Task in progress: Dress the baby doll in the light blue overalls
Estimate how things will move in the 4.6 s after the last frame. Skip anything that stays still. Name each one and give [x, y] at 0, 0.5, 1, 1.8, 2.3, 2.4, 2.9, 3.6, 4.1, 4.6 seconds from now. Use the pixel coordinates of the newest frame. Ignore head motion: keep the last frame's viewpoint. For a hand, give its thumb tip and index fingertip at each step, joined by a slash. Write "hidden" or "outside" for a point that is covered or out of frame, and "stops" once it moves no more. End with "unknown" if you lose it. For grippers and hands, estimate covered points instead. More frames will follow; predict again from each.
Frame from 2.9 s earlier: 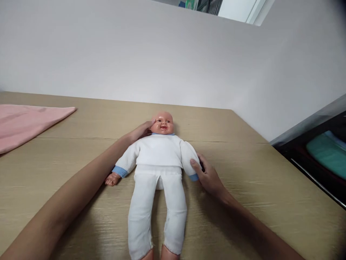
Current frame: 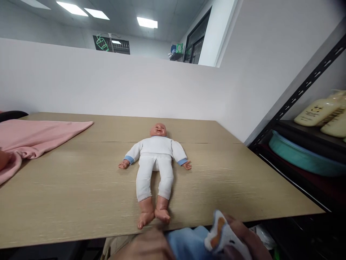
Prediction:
light blue overalls: hidden [162, 216] [164, 216] [155, 217] [154, 217] [155, 216] [147, 218] [146, 211] [146, 210] [149, 204]

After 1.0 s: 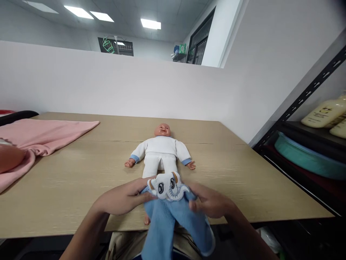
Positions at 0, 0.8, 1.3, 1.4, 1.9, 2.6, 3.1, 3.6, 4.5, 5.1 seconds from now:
light blue overalls: [170, 213] [161, 214] [160, 214] [161, 214] [153, 215] [152, 209] [152, 207] [155, 202] [170, 196] [175, 194]
left hand: [159, 198]/[167, 189] [148, 203]/[157, 204] [142, 199]/[152, 202] [146, 205]/[154, 207] [141, 214]/[141, 210] [143, 202]/[144, 189] [143, 203]/[145, 184] [141, 195]/[142, 187] [162, 184]/[163, 170] [173, 185]/[173, 182]
right hand: [183, 211]/[176, 202] [172, 219]/[155, 199] [158, 226]/[146, 197] [155, 218]/[148, 196] [153, 218]/[152, 203] [162, 214]/[154, 196] [163, 211]/[156, 191] [159, 204]/[158, 194] [174, 178]/[170, 173] [190, 172]/[180, 169]

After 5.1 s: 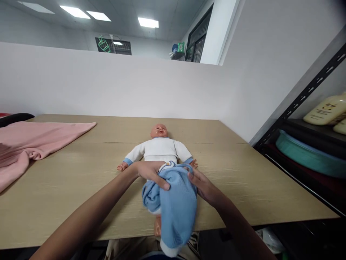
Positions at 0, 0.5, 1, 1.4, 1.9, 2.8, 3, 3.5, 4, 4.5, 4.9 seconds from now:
light blue overalls: [173, 199] [173, 201] [173, 194] [173, 196] [181, 207] [183, 210] [182, 207] [184, 208] [176, 198] [171, 192] [171, 188]
left hand: [171, 189]/[171, 185] [157, 204]/[165, 199] unknown
right hand: [188, 175]/[178, 171] [190, 193]/[179, 191] [194, 191]/[183, 182] [183, 206]/[184, 186] [194, 214]/[190, 195] [189, 214]/[186, 195] [190, 202]/[189, 191] [191, 214]/[193, 194] [188, 206]/[193, 190] [193, 192]/[185, 181] [182, 164]/[182, 168]

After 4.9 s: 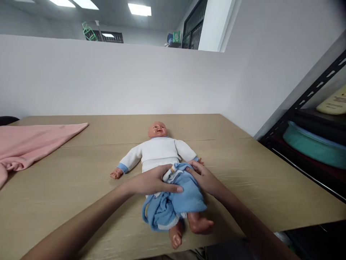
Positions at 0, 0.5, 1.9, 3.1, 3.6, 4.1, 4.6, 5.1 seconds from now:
baby doll in white outfit: [161, 157] [161, 157] [161, 157] [160, 151] [161, 150] [160, 147] [160, 150] [156, 144]
light blue overalls: [174, 198] [174, 199] [161, 179] [162, 174] [164, 169] [162, 163] [163, 167] [158, 161]
left hand: [184, 194]/[182, 179] [151, 198]/[159, 191] [148, 162]/[147, 160] [143, 157]/[145, 159] [146, 157]/[146, 157] [146, 150]/[150, 149] [145, 153]/[150, 152] [144, 142]/[146, 147]
right hand: [184, 168]/[185, 171] [180, 166]/[181, 169] [166, 155]/[168, 155] [178, 152]/[176, 156] [178, 153]/[179, 157] [178, 140]/[180, 146] [181, 148]/[182, 151] [167, 139]/[170, 143]

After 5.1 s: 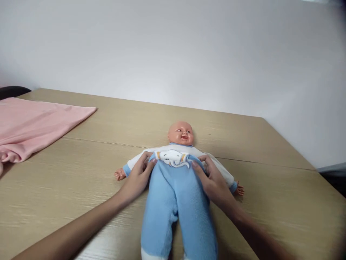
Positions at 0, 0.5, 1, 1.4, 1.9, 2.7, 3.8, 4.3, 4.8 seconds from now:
baby doll in white outfit: [176, 166] [179, 167] [180, 171] [179, 175] [178, 171] [176, 178] [178, 176] [176, 176] [178, 179]
light blue overalls: [176, 196] [177, 199] [181, 204] [179, 208] [180, 203] [172, 208] [179, 206] [179, 207] [183, 208]
left hand: [159, 160]/[160, 163] [153, 175]/[156, 169] [156, 170]/[156, 171] [153, 161]/[154, 165] [151, 167]/[152, 168] [138, 178]/[138, 175] [153, 150]/[151, 151] [156, 152]/[154, 154] unknown
right hand: [193, 162]/[195, 165] [207, 185]/[202, 184] [211, 177]/[208, 180] [226, 161]/[231, 166] [149, 159]/[139, 155] [160, 154]/[145, 153] [166, 156]/[166, 155] [170, 155]/[171, 156] [181, 163]/[184, 163]

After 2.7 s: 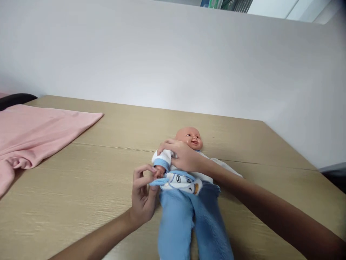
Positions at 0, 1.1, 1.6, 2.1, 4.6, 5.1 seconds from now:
light blue overalls: [189, 209] [192, 208] [193, 209] [196, 210] [202, 212] [200, 210]
left hand: [152, 181]/[153, 178] [163, 154]/[160, 155] [166, 155]/[163, 157] unknown
right hand: [170, 158]/[157, 156] [177, 159]/[177, 159] [181, 158]/[181, 159] [191, 166]/[194, 166] unknown

